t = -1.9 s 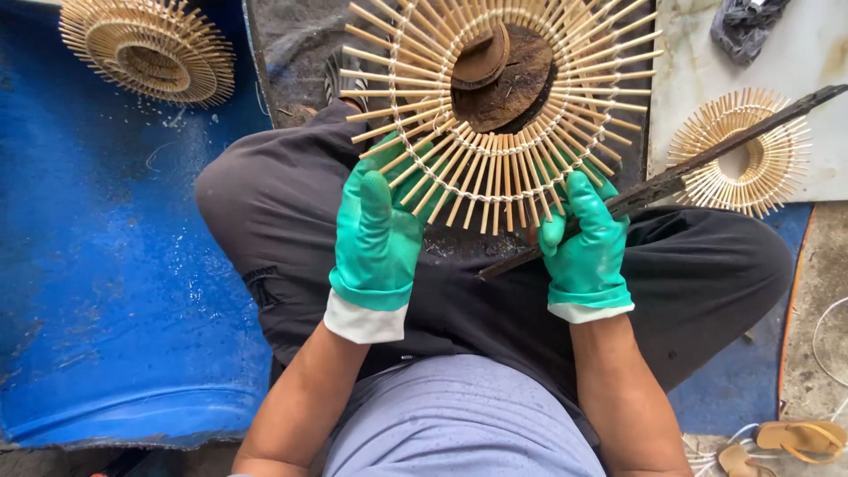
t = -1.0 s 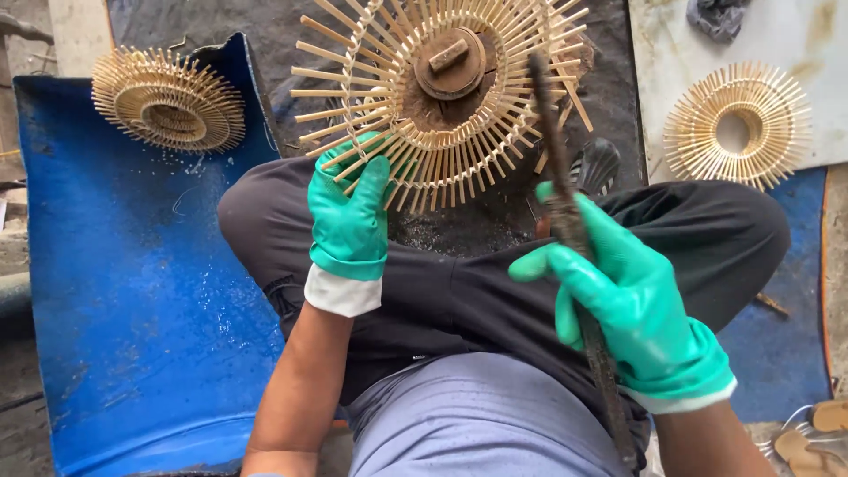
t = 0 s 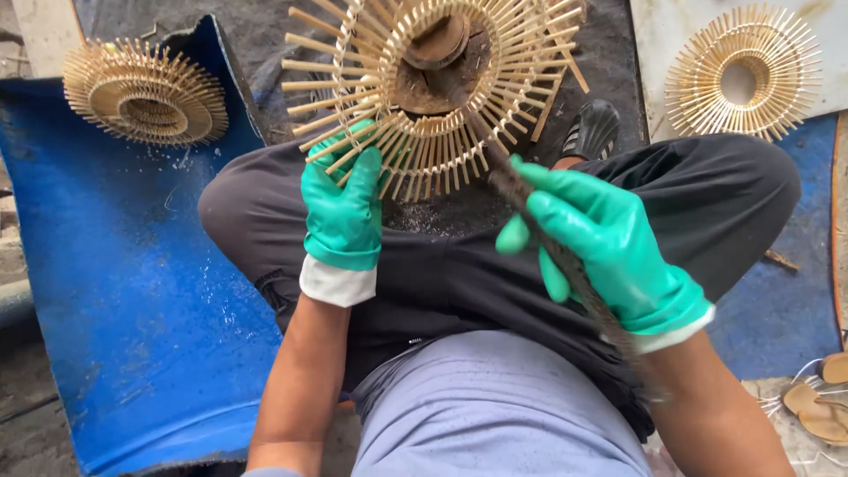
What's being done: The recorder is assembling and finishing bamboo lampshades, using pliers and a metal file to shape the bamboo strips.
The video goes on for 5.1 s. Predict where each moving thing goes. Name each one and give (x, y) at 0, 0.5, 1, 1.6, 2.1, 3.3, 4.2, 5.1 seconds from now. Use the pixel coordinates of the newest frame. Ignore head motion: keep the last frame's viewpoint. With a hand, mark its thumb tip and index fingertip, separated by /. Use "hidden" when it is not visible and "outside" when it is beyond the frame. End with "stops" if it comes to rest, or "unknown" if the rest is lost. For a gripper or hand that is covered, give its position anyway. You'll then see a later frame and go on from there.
large round bamboo lampshade: (435, 66) (438, 61) (405, 62) (409, 68) (430, 65) (433, 82) (407, 72) (409, 70)
long dark metal file: (559, 249) (576, 261) (538, 253) (562, 263) (556, 250) (543, 251) (558, 266) (532, 232)
left hand: (373, 156)/(360, 133) (372, 153)/(355, 125) (373, 155)/(338, 114) (354, 150)/(336, 126) (360, 147)/(339, 111) (361, 153)/(335, 112) (344, 151)/(325, 126) (343, 155)/(322, 129)
right hand: (528, 217)/(502, 185) (536, 212)/(508, 179) (526, 219)/(487, 191) (522, 217)/(493, 184) (529, 222)/(496, 194) (525, 223)/(492, 195) (519, 220)/(490, 193) (512, 218)/(482, 192)

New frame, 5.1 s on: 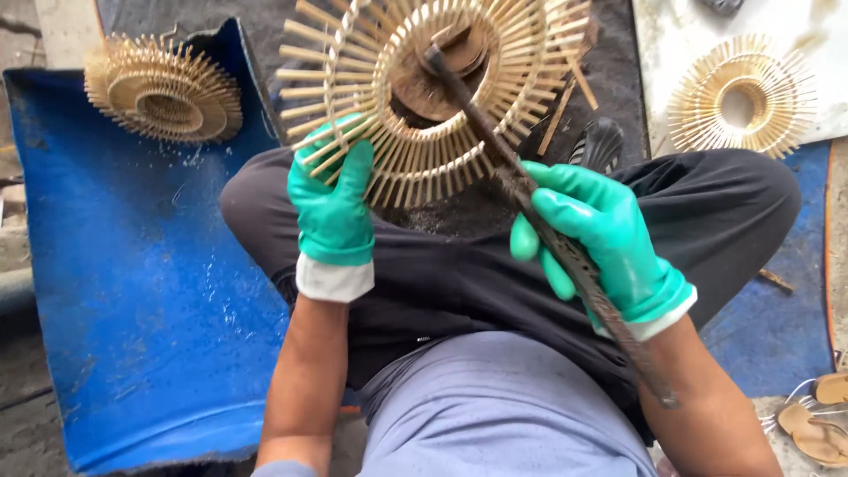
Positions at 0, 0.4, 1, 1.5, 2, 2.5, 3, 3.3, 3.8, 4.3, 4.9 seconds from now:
large round bamboo lampshade: (435, 73) (424, 77) outside (450, 34) (448, 37) (449, 37) (448, 37) (445, 40) (444, 29) (444, 39) (449, 46)
long dark metal file: (550, 228) (597, 279) (585, 24) (550, 38) (543, 33) (543, 25) (544, 29) (540, 30) (540, 36) (544, 40) (610, 67)
left hand: (367, 151)/(348, 125) (352, 144)/(339, 125) (413, 77)/(421, 46) (416, 86)/(368, 36) (406, 83)/(356, 35) (402, 89)/(360, 42) (402, 91)/(357, 37) (400, 96)/(356, 46) (460, 67)/(437, 14) (453, 79)/(445, 41) (462, 80)/(437, 19)
right hand: (532, 213)/(501, 190) (555, 225)/(525, 189) outside/(542, 33) (515, 53)/(524, 62) (510, 51)/(523, 64) (511, 47)/(526, 56) (513, 48)/(527, 58) (509, 50)/(523, 59) (505, 51)/(516, 63) (516, 56)/(528, 75) (607, 28)/(606, 12)

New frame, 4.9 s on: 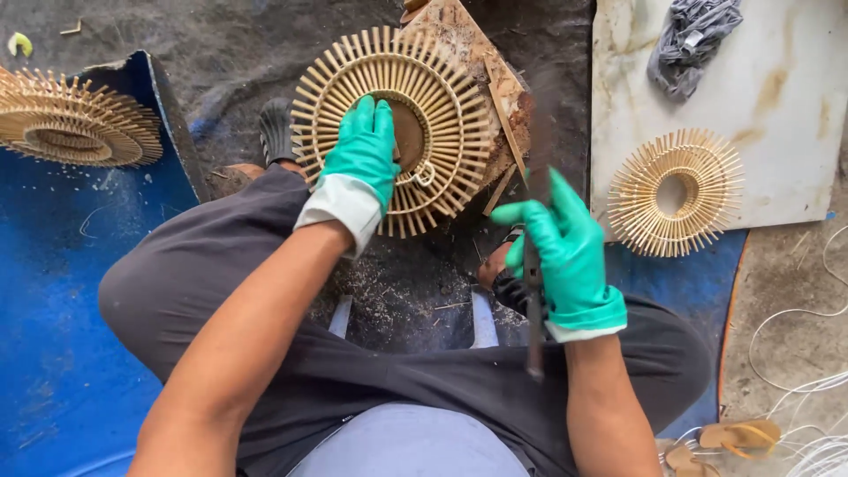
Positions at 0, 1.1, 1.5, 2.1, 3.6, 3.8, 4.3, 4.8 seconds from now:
long dark metal file: (537, 232) (510, 290) (499, 293) (508, 277) (497, 283) (496, 287) (498, 278) (490, 286)
left hand: (403, 166)/(379, 100) (392, 165)/(403, 105) (391, 155)/(409, 109) (400, 161)/(403, 101) (409, 167)/(392, 104) (396, 160)/(395, 105) (402, 167)/(409, 121) (402, 170)/(402, 115)
right hand: (537, 199)/(543, 165) (507, 248)/(501, 219) (500, 255)/(490, 227) (513, 239)/(504, 212) (499, 247)/(494, 219) stops

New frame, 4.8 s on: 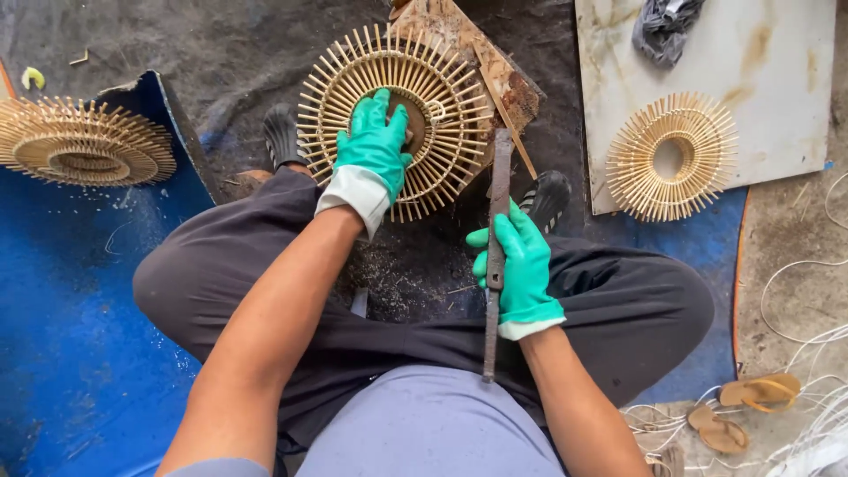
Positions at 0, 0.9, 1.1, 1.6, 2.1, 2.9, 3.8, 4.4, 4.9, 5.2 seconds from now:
large round bamboo lampshade: (394, 122) (394, 119) (395, 120) (393, 125) (388, 114) (379, 140) (388, 138) (399, 137) (406, 135) (408, 130)
long dark metal file: (497, 254) (505, 254) (498, 256) (660, 207) (598, 213) (477, 106) (483, 102) stops
wooden disc with block handle: (398, 129) (401, 125) (401, 125) (398, 127) (393, 119) (384, 151) (391, 150) (401, 143) stops
left hand: (404, 156)/(399, 104) (414, 152)/(380, 92) (415, 152)/(378, 92) (407, 159)/(383, 94) (404, 159)/(389, 92) (403, 163)/(381, 124) (395, 157)/(345, 85) (411, 152)/(390, 65) (401, 162)/(361, 74) (384, 160)/(347, 78)
right hand: (498, 217)/(492, 193) (505, 215)/(498, 192) (497, 218)/(491, 195) (596, 176)/(582, 147) (517, 174)/(509, 167) (452, 60)/(479, 90) (437, 48)/(467, 67) (429, 84)/(460, 96) (447, 88)/(480, 108) (473, 59)/(504, 88)

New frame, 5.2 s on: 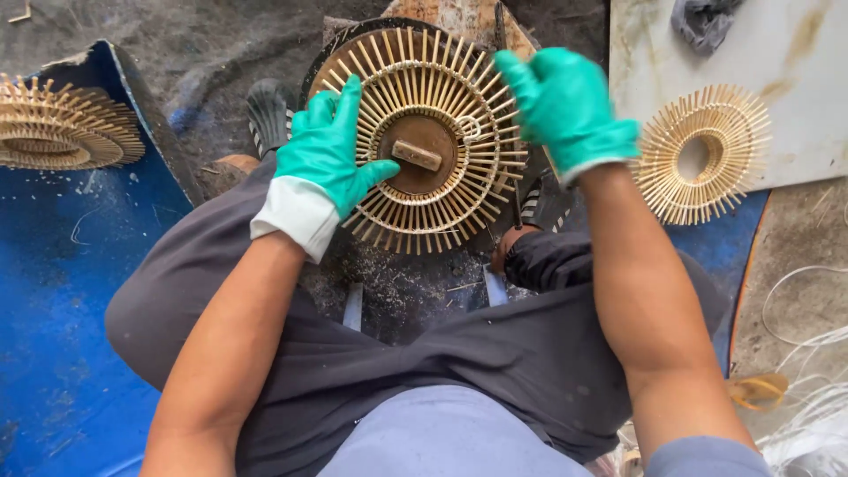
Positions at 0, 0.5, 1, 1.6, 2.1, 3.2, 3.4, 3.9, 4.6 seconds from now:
large round bamboo lampshade: (419, 142) (422, 140) (422, 140) (405, 146) (403, 140) (391, 168) (391, 168) (396, 146) (389, 151)
long dark metal file: (509, 106) (509, 106) (509, 106) (516, 126) (572, 109) (562, 111) (548, 140) (563, 128) (572, 120)
wooden disc with block handle: (417, 155) (430, 150) (426, 151) (413, 159) (413, 151) (399, 165) (396, 168) (403, 152) (396, 153)
thin flat bamboo strip: (534, 131) (534, 131) (534, 131) (534, 131) (534, 131) (497, 176) (503, 192) (556, 164) (559, 149)
left hand: (390, 176)/(347, 76) (440, 188)/(418, 92) (434, 194)/(425, 101) (419, 196)/(410, 130) (409, 166)/(412, 140) (431, 176)/(416, 131) (441, 189)/(426, 188) (418, 189)/(380, 123) (409, 184)/(388, 116)
right hand: (503, 62)/(535, 96) (498, 98)/(524, 115) (540, 62)/(553, 113) (515, 158)/(528, 153) (571, 129)/(571, 121) (546, 177)/(552, 171) (522, 188)/(526, 178) (545, 159)/(556, 159) (547, 141)/(560, 144)

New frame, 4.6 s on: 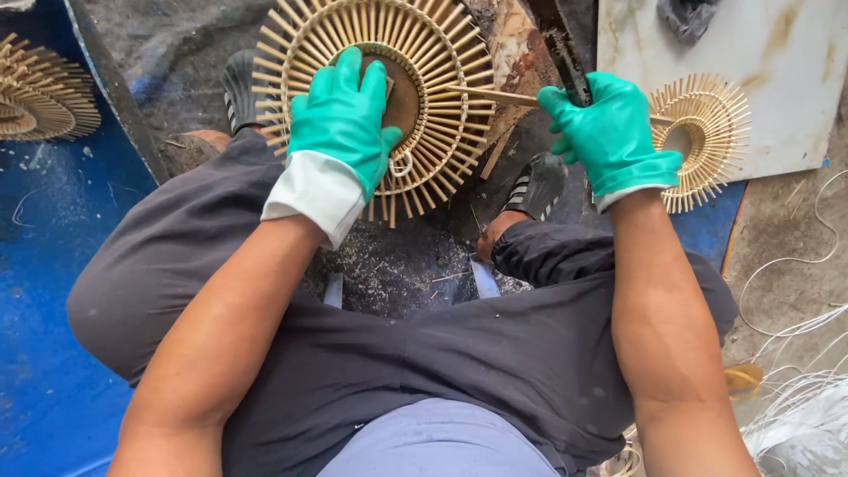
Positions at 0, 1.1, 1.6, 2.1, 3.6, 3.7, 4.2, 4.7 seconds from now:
large round bamboo lampshade: (374, 99) (370, 87) (368, 90) (370, 91) (372, 71) (373, 71) (369, 72) (378, 57)
long dark metal file: (570, 69) (539, 56) (517, 269) (481, 276) (533, 231) (501, 255) (495, 242) (580, 60)
wooden disc with block handle: (382, 103) (377, 93) (378, 93) (379, 94) (382, 73) (382, 74) (381, 75) (393, 61)
thin flat bamboo strip: (554, 105) (527, 76) (459, 284) (449, 287) (506, 193) (471, 218) (464, 239) (556, 60)
left hand: (395, 143)/(373, 62) (392, 136)/(388, 65) (409, 133)/(381, 65) (409, 132)/(383, 63) (403, 117)/(381, 42) (403, 118)/(381, 43) (399, 110)/(386, 42) (404, 111)/(382, 21)
right hand: (542, 95)/(554, 101) (517, 82)/(532, 86) (511, 250)/(478, 263) (476, 261)/(447, 273) (520, 218)/(494, 242) (498, 238)/(472, 262) (490, 237)/(475, 256) (539, 76)/(561, 85)

